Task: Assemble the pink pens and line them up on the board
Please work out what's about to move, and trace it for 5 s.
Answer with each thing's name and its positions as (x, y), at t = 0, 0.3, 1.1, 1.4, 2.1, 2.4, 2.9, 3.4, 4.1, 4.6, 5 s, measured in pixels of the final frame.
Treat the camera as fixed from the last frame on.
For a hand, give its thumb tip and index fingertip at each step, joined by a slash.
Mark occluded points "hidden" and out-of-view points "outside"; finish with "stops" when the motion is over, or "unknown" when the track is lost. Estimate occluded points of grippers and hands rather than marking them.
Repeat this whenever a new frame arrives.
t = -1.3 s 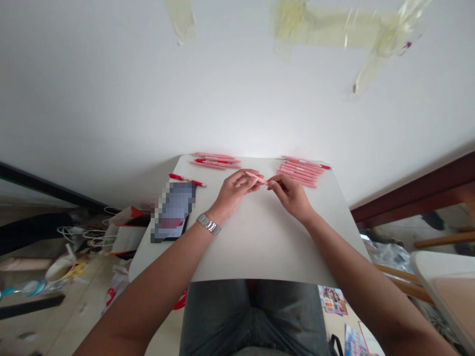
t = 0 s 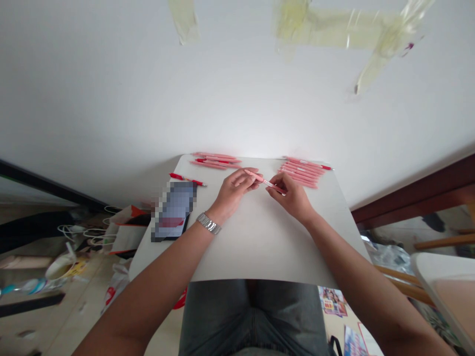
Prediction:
left hand: (255, 177)/(258, 173) (254, 177)/(257, 172) (252, 175)/(253, 170) (253, 174)/(254, 170) (252, 175)/(253, 169) (252, 174)/(252, 170) (247, 170)/(252, 169) (244, 168)/(248, 171) (244, 168)/(250, 169) (243, 168)/(247, 166) (244, 168)/(246, 169)

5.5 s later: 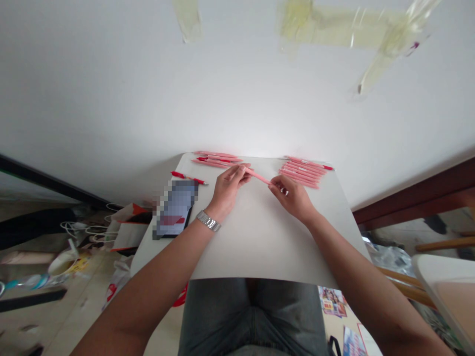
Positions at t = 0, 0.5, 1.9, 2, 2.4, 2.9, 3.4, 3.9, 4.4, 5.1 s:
pink pen: (263, 180) (263, 179) (277, 179) (278, 180) (272, 193) stops
left hand: (245, 167)/(250, 166) (245, 168)/(250, 166) (262, 185)/(256, 186) (265, 189)/(260, 189) (272, 197)/(272, 201) stops
right hand: (270, 186)/(272, 188) (270, 186)/(272, 189) (289, 167)/(291, 174) (289, 167)/(291, 176) (279, 175)/(282, 184) (274, 180)/(275, 167) (271, 184)/(273, 170) stops

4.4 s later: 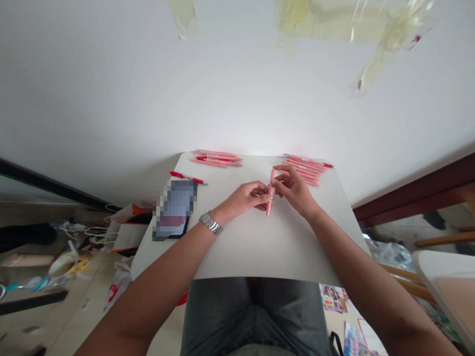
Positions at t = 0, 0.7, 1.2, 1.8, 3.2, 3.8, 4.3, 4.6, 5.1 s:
pink pen: (271, 193) (271, 192) (271, 191) (277, 185) (291, 176) (293, 177) (299, 179) stops
left hand: (274, 196)/(272, 197) (274, 196)/(271, 196) (274, 196)/(271, 197) (269, 188)/(266, 190) (256, 180)/(256, 182) (257, 180)/(256, 183) (257, 181)/(257, 184) (257, 182)/(257, 185) (256, 186)/(256, 190)
right hand: (272, 182)/(274, 171) (273, 181)/(276, 170) (272, 180)/(276, 170) (277, 179)/(275, 162) (294, 175)/(291, 174) (297, 177)/(294, 174) (291, 174)/(291, 176) (275, 184)/(280, 188) (272, 184)/(277, 188)

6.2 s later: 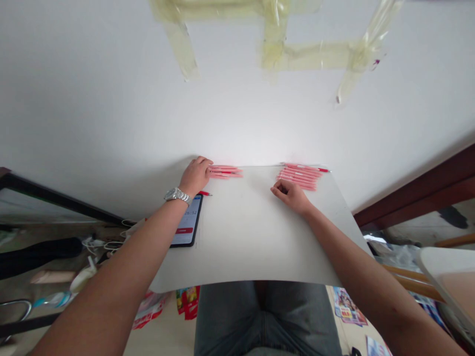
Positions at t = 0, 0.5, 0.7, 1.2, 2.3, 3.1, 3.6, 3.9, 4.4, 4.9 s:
pink pen with white refill: (219, 169) (219, 169) (219, 169) (230, 166) (271, 179) (266, 188) (261, 191) stops
left hand: (209, 168)/(214, 165) (211, 169)/(213, 169) (212, 168)/(213, 170) (223, 170)/(225, 170) (265, 197)/(262, 199) (257, 186)/(259, 184) (250, 183)/(252, 183) (248, 183)/(255, 180) stops
right hand: (272, 189)/(276, 193) (272, 189)/(276, 193) (271, 189)/(276, 193) (272, 189)/(276, 193) (266, 188)/(271, 190) (266, 194)/(270, 196) (264, 196)/(265, 198) (266, 190)/(261, 203) (262, 194)/(263, 202) (270, 186)/(264, 201)

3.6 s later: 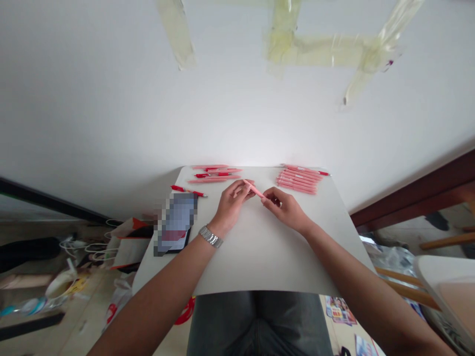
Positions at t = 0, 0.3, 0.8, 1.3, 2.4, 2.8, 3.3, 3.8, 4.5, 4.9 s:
right hand: (263, 200)/(264, 202) (266, 194)/(260, 207) (262, 199)/(262, 206) (270, 190)/(263, 205) (272, 188)/(263, 204) (263, 197)/(267, 199) (264, 196)/(266, 202) (267, 193)/(265, 203) (268, 191)/(264, 204) (263, 197)/(267, 196)

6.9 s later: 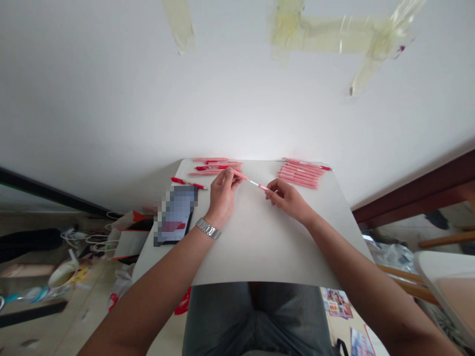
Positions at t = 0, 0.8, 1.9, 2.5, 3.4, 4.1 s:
pink pen with white refill: (264, 188) (268, 184) (272, 178) stops
pink pen grip section: (239, 174) (233, 177) (238, 185) stops
left hand: (233, 168)/(242, 178) (229, 169)/(236, 184) (244, 186)/(242, 187) stops
right hand: (265, 191)/(268, 193) (269, 185)/(271, 188) (274, 181)/(275, 184) stops

